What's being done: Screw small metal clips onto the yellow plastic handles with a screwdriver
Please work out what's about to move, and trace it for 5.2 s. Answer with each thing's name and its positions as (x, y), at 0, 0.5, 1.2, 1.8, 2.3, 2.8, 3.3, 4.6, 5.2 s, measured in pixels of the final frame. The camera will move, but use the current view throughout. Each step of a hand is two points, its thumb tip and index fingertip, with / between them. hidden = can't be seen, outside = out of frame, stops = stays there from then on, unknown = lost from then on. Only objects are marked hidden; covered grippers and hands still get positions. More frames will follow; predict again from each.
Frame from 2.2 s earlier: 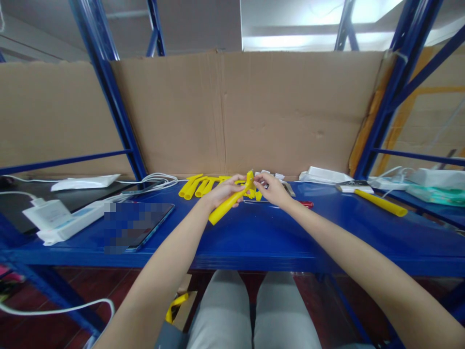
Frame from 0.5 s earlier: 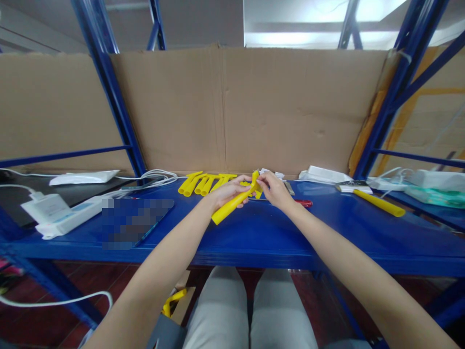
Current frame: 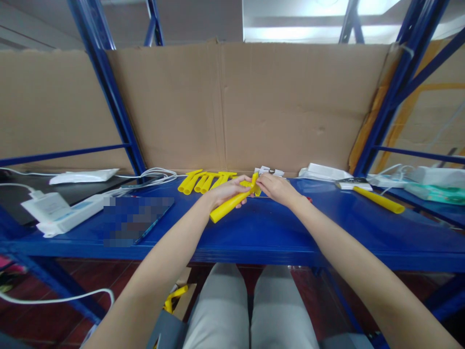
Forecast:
yellow plastic T-shaped handle: (232, 203) (230, 203) (227, 199) (228, 198) (228, 198) (225, 193) (228, 192) (258, 191) (257, 193)
small yellow plastic clamp plate: (254, 182) (255, 188) (255, 186) (256, 184) (256, 184) (250, 177) (249, 174) (271, 180) (269, 185)
left hand: (252, 189)/(253, 183) (255, 192)/(254, 188) (251, 187)/(254, 185) (250, 187)/(256, 183) (252, 186)/(257, 182) (244, 181)/(248, 176) (244, 178)/(247, 173) (267, 182)/(275, 181) (265, 186)/(273, 186)
right hand: (257, 183)/(255, 185) (259, 187)/(256, 190) (259, 185)/(257, 188) (259, 184)/(256, 186) (259, 183)/(259, 186) (267, 178)/(264, 179) (281, 187)/(279, 188) (273, 180)/(274, 185) (271, 183)/(274, 188)

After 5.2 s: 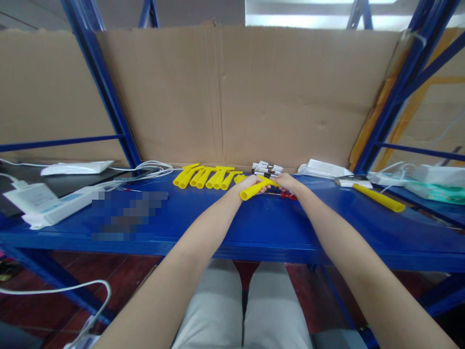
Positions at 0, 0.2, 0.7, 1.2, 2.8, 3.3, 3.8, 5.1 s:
yellow plastic T-shaped handle: (254, 189) (254, 189) (254, 170) (225, 185) (224, 188) stops
small yellow plastic clamp plate: (267, 180) (267, 180) (263, 165) (249, 177) stops
left hand: (263, 182)/(271, 182) (264, 180)/(271, 181) (259, 173)/(267, 166) (239, 184)/(251, 179) (243, 185)/(249, 177) stops
right hand: (269, 179)/(272, 183) (270, 177)/(272, 182) (266, 165)/(262, 164) (252, 181)/(253, 175) (286, 177)/(284, 179) (284, 176)/(283, 182) (283, 181)/(289, 180) (282, 183)/(284, 181)

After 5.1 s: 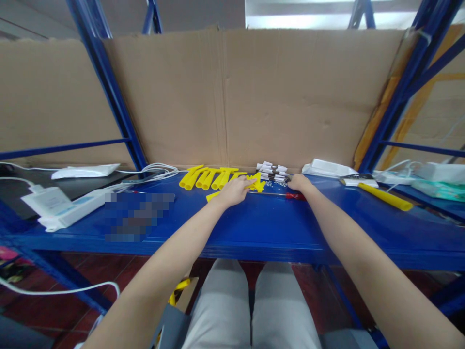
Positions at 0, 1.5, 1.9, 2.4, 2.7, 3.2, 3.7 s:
small yellow plastic clamp plate: (256, 179) (256, 179) (257, 178) (259, 182) (272, 170) (261, 186) (260, 187)
left hand: (248, 187)/(256, 179) (247, 186)/(256, 179) (247, 185)/(256, 176) (250, 187)/(259, 177) (244, 185)/(251, 175) stops

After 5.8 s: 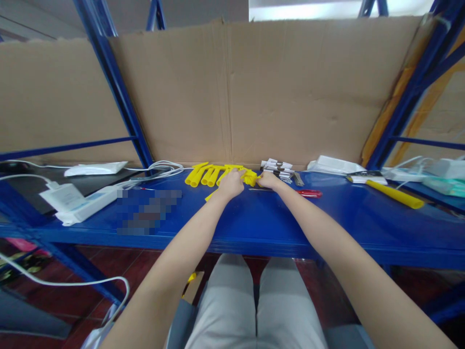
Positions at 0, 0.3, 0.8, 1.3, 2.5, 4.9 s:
yellow plastic T-shaped handle: (227, 187) (227, 187) (229, 177) (226, 183) (234, 175) (237, 178)
left hand: (241, 179)/(245, 171) (241, 180)/(245, 171) (233, 174)/(233, 167) (232, 169)/(233, 167) (234, 180)/(237, 175) (207, 145)/(206, 138)
right hand: (257, 181)/(258, 181) (265, 180)/(262, 183) (258, 176)/(253, 177) (228, 182)/(227, 178) (235, 189)/(233, 185) (374, 184)/(381, 181)

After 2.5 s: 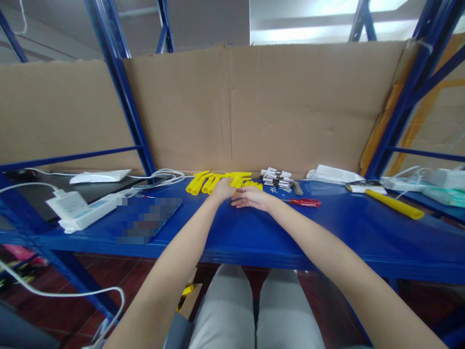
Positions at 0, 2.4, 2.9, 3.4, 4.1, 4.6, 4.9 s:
yellow plastic T-shaped handle: (392, 203) (391, 202) hidden hidden (269, 187) (269, 186) (265, 185)
black and white card sleeve: (365, 187) (365, 187) hidden hidden (260, 175) (259, 175) (256, 171)
left hand: (234, 189)/(237, 183) (209, 154)/(208, 148) (231, 176)/(236, 173) (244, 185)/(251, 184) (257, 183)/(257, 171) (257, 181)/(260, 175) (251, 176)/(247, 163)
right hand: (235, 197)/(233, 194) (374, 194)/(381, 190) unknown

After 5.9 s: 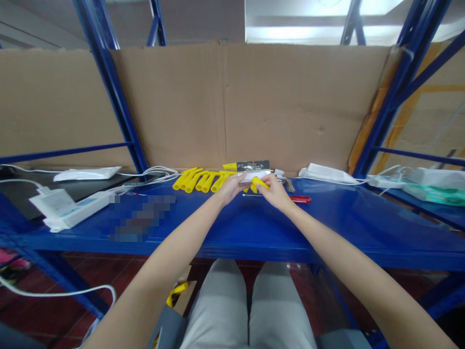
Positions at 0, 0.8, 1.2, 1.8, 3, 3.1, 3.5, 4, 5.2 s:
yellow plastic T-shaped handle: (251, 180) (236, 174) (238, 174) (241, 177) (235, 178) (235, 178) (232, 181) (235, 190) (233, 202)
black and white card sleeve: (254, 171) (251, 177) (247, 179) (249, 176) (268, 166) stops
left hand: (247, 172)/(254, 174) (229, 157)/(242, 164) (240, 163)/(241, 161) (241, 168)/(252, 167) (233, 172)/(232, 169) (233, 172)/(232, 169) (235, 175)/(229, 167) (244, 177)/(241, 175) (252, 192)/(253, 183)
right hand: (257, 183)/(262, 182) (263, 174)/(266, 180) (260, 177)/(262, 182) (262, 177)/(263, 180) (276, 163)/(275, 162) (276, 162)/(277, 161) (287, 165)/(290, 159) (277, 175)/(276, 174) (259, 185)/(264, 190)

